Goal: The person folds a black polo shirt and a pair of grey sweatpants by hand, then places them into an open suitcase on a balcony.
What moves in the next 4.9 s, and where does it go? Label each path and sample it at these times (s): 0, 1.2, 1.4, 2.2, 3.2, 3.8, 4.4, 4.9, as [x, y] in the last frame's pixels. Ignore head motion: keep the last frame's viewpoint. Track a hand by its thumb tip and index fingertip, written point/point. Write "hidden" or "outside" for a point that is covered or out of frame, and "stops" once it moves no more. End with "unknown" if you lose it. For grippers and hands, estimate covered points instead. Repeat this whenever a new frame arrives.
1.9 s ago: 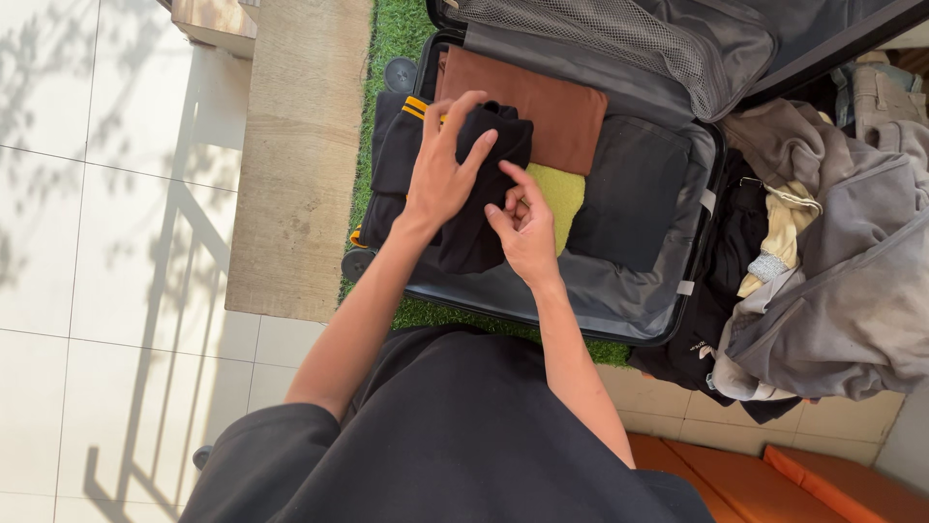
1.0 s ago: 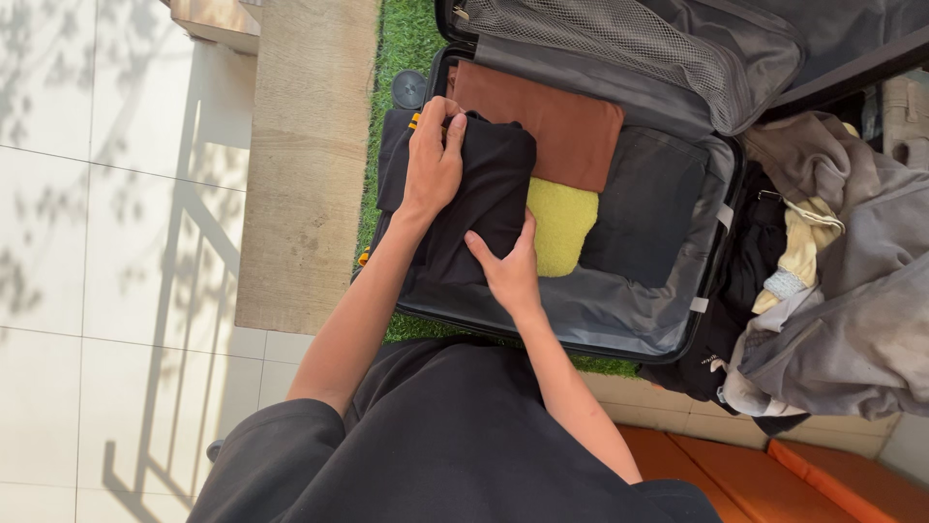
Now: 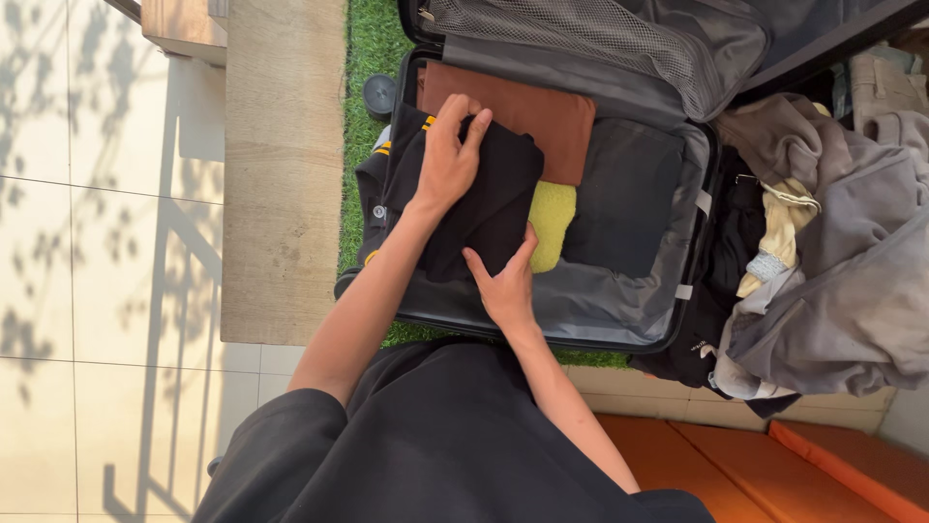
black polo shirt with yellow trim: [462, 200] [462, 210] [465, 205] [465, 201] [468, 196] [470, 195] [476, 206] [432, 193]
left hand: [487, 113]/[476, 114] [519, 135]/[514, 128] [560, 151]/[540, 130] [528, 91]/[506, 100] [472, 123]/[467, 113] [460, 117]/[456, 113] [476, 194]/[466, 180] [423, 205]/[412, 170]
right hand: [466, 250]/[523, 215] [523, 230]/[530, 227] [510, 238]/[517, 243] [500, 247]/[508, 256] [518, 219]/[533, 227] [494, 204]/[511, 180] [504, 223]/[532, 194] [444, 217]/[480, 179]

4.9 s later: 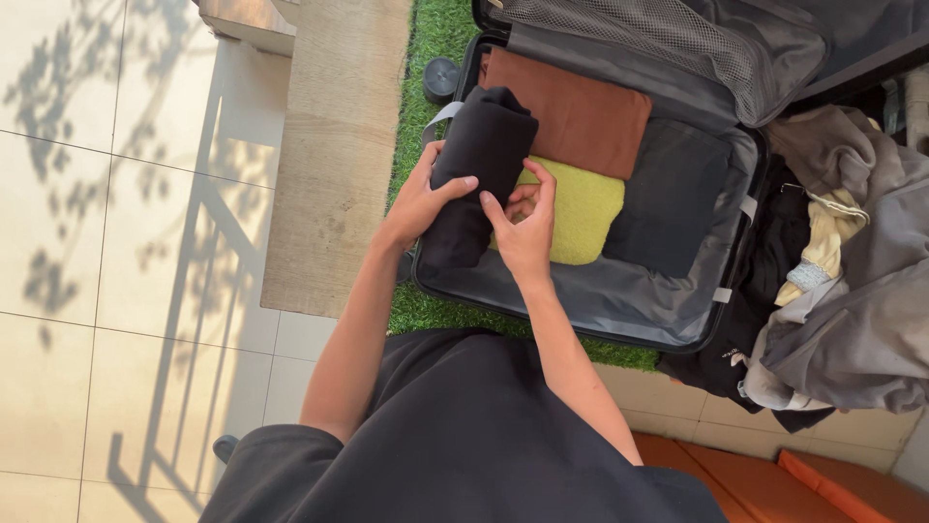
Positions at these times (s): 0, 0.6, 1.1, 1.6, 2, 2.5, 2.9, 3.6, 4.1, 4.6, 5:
black polo shirt with yellow trim: [479, 171] [499, 226] [555, 281] [564, 304] [558, 310] [539, 296] [526, 285] [545, 315] [531, 290] [527, 298] [535, 318]
left hand: [473, 180]/[461, 148] [489, 206]/[500, 197] [498, 266]/[472, 247] [479, 263]/[490, 254] [491, 264]/[481, 282] [492, 236]/[476, 245] [464, 219]/[456, 231] [510, 262]/[503, 239] [528, 260]/[518, 222] [484, 243]/[485, 213] [474, 280]/[486, 268]
right hand: [487, 197]/[525, 163] [546, 213]/[547, 187] [601, 280]/[581, 264] [612, 313]/[589, 288] [600, 319]/[586, 294] [582, 269]/[598, 257] [579, 267]/[568, 269] [562, 282]/[576, 255] [521, 286]/[536, 243] [561, 283]/[573, 244] [601, 324]/[602, 304]

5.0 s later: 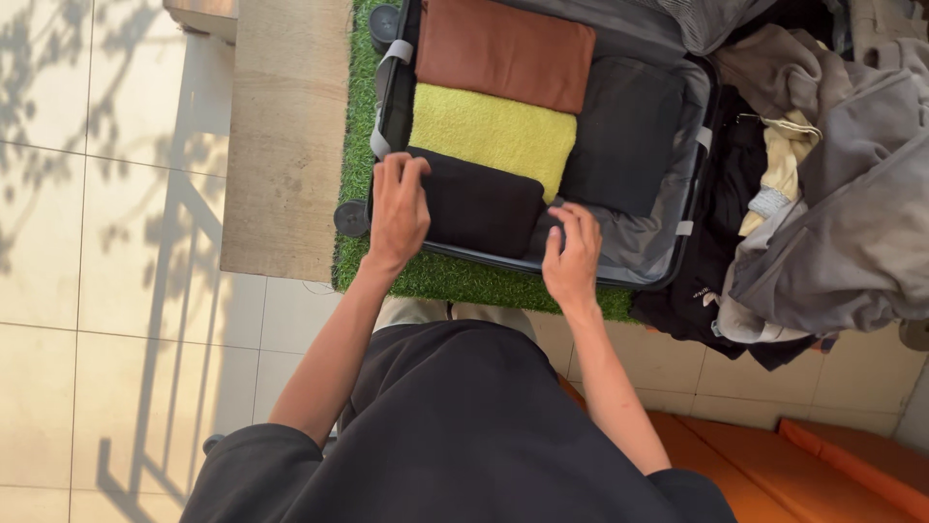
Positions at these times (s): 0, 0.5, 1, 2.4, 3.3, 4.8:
black polo shirt with yellow trim: [475, 203] [468, 191] [465, 183] [477, 190] stops
grey sweatpants: [849, 196] [849, 196] [849, 196] [849, 196] [876, 180] [788, 208]
left hand: [419, 185]/[427, 167] [468, 206]/[465, 197] [470, 197]/[464, 188] [774, 272]/[763, 230] [768, 259]/[756, 252] [588, 212]/[582, 205]
right hand: [556, 230]/[555, 209] [527, 209]/[559, 198] [506, 197]/[523, 184] [831, 275]/[867, 265] [849, 271]/[869, 269] [695, 228]/[717, 198]

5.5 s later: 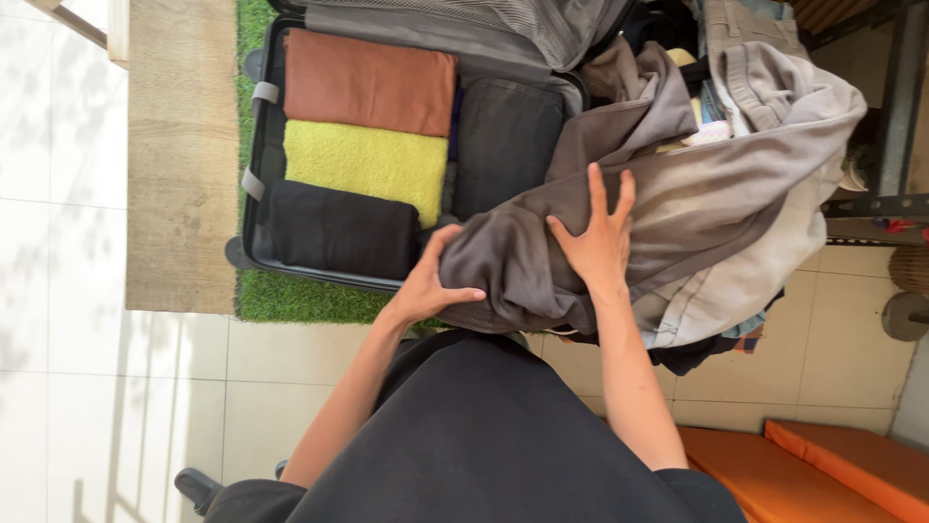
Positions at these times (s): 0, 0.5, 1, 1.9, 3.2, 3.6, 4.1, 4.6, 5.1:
grey sweatpants: [646, 211] [636, 225] [568, 276] [399, 84] [380, 69] [402, 80] [388, 118] [416, 167] [429, 202]
left hand: [481, 297]/[463, 227] [431, 268]/[438, 243] [348, 227]/[366, 194] outside outside [248, 28]/outside [322, 217]/[281, 193] [314, 259]/[306, 249] [315, 309]/[272, 309]
right hand: [549, 223]/[592, 166] [570, 209]/[596, 207] [523, 275]/[548, 304] outside [373, 81]/[378, 48] [371, 124]/[369, 94] [388, 232]/[390, 203] [422, 321]/[436, 294] [410, 348]/[402, 330]

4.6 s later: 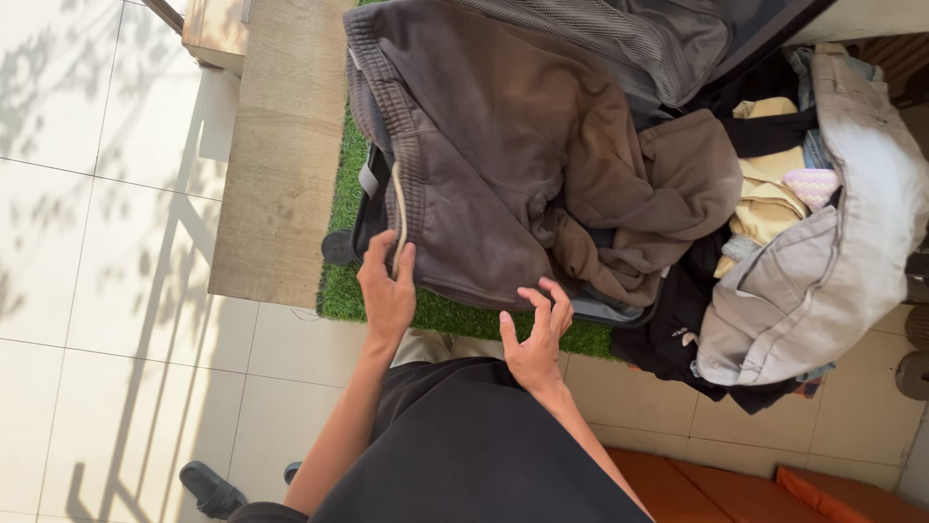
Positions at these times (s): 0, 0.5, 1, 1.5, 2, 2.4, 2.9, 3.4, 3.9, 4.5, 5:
grey sweatpants: [530, 167] [530, 191] [533, 200] [543, 182] [537, 192] [534, 201] [535, 193] [530, 200] [530, 194] [538, 186] [560, 195]
left hand: [411, 246]/[400, 236] [400, 297]/[355, 292] [413, 305]/[390, 292] [354, 242]/[343, 228] [407, 306]/[387, 281] [496, 346]/[520, 323] [496, 325]/[503, 309] [473, 328]/[460, 319] [527, 340]/[509, 304] [539, 342]/[535, 361] [663, 352]/[648, 334]
right hand: [504, 318]/[522, 293] [487, 345]/[475, 328] [502, 314]/[467, 321] [460, 290]/[428, 295] [461, 314]/[452, 307] [521, 337]/[512, 328] [528, 316]/[506, 307] [606, 310]/[579, 281] [585, 343]/[567, 314] [617, 303]/[617, 311] [615, 320]/[622, 335]

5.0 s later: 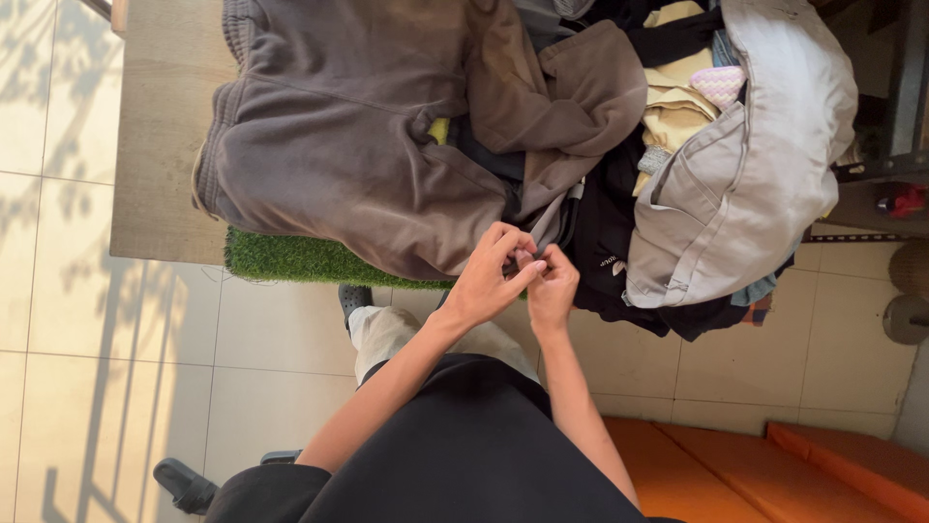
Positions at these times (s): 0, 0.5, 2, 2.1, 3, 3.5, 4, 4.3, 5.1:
grey sweatpants: [428, 116] [428, 115] [438, 127] [437, 128] [428, 97] [429, 71] [474, 17] [488, 14] [512, 7]
left hand: [541, 267]/[529, 251] [535, 245]/[524, 217] [552, 266]/[561, 255] [539, 251]/[549, 239] [537, 141]/[510, 85] [564, 121]/[574, 96] [648, 96]/[651, 43] [685, 87]/[694, 26] [712, 96]/[780, 72]
right hand: [523, 253]/[533, 268] [553, 257]/[542, 256] [699, 256]/[736, 272] [708, 259]/[744, 275] [623, 185]/[628, 172] [614, 87]/[618, 80] [820, 70]/[814, 56] [808, 60]/[807, 45] [843, 71]/[898, 44]

